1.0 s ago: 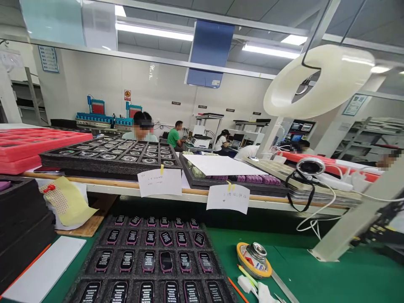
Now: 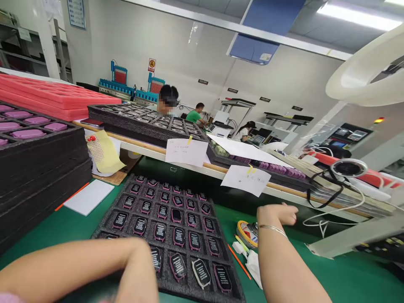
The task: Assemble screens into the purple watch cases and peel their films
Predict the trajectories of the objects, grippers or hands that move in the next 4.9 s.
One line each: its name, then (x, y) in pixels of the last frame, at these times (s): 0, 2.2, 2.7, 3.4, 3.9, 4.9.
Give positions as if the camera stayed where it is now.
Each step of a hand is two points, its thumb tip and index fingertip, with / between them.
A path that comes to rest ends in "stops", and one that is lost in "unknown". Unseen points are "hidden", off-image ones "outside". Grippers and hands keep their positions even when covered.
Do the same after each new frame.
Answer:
left hand: (185, 190)/(186, 184) (235, 238)/(236, 249) (152, 262)/(164, 266) (173, 276)/(185, 261) (169, 273)/(183, 266) (178, 262)/(182, 236)

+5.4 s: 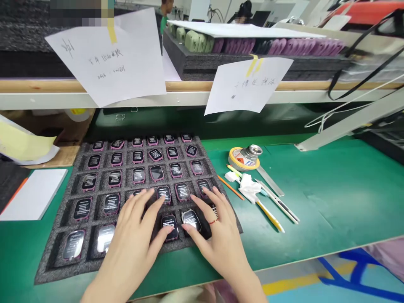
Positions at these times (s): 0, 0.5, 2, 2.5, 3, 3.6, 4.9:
left hand: (165, 223)/(165, 199) (165, 226)/(162, 198) (154, 240)/(167, 233) unknown
right hand: (187, 221)/(193, 198) (196, 213)/(199, 191) (215, 215)/(220, 192) (226, 236)/(227, 215) (174, 239)/(171, 213) (134, 234)/(138, 200) (153, 261)/(144, 241)

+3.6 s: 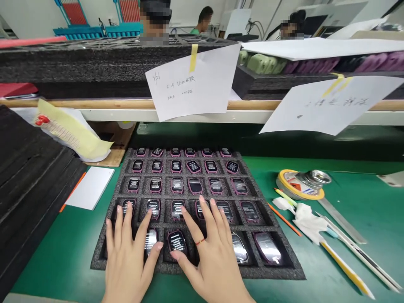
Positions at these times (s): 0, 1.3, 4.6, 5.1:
left hand: (153, 237)/(152, 210) (132, 270)/(132, 248) unknown
right hand: (178, 243)/(184, 209) (195, 278)/(187, 253) unknown

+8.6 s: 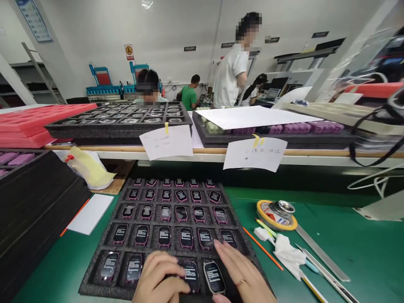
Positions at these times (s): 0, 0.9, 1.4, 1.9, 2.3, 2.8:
left hand: (170, 278)/(186, 286) (143, 232)/(142, 210) (138, 229)/(129, 210) (132, 230)/(127, 211) (126, 232)/(122, 212) (121, 233)/(120, 211)
right hand: (217, 287)/(211, 245) (166, 239)/(168, 211) (154, 241)/(156, 213) (145, 235)/(149, 211) (141, 238)/(147, 211) (148, 253)/(148, 223)

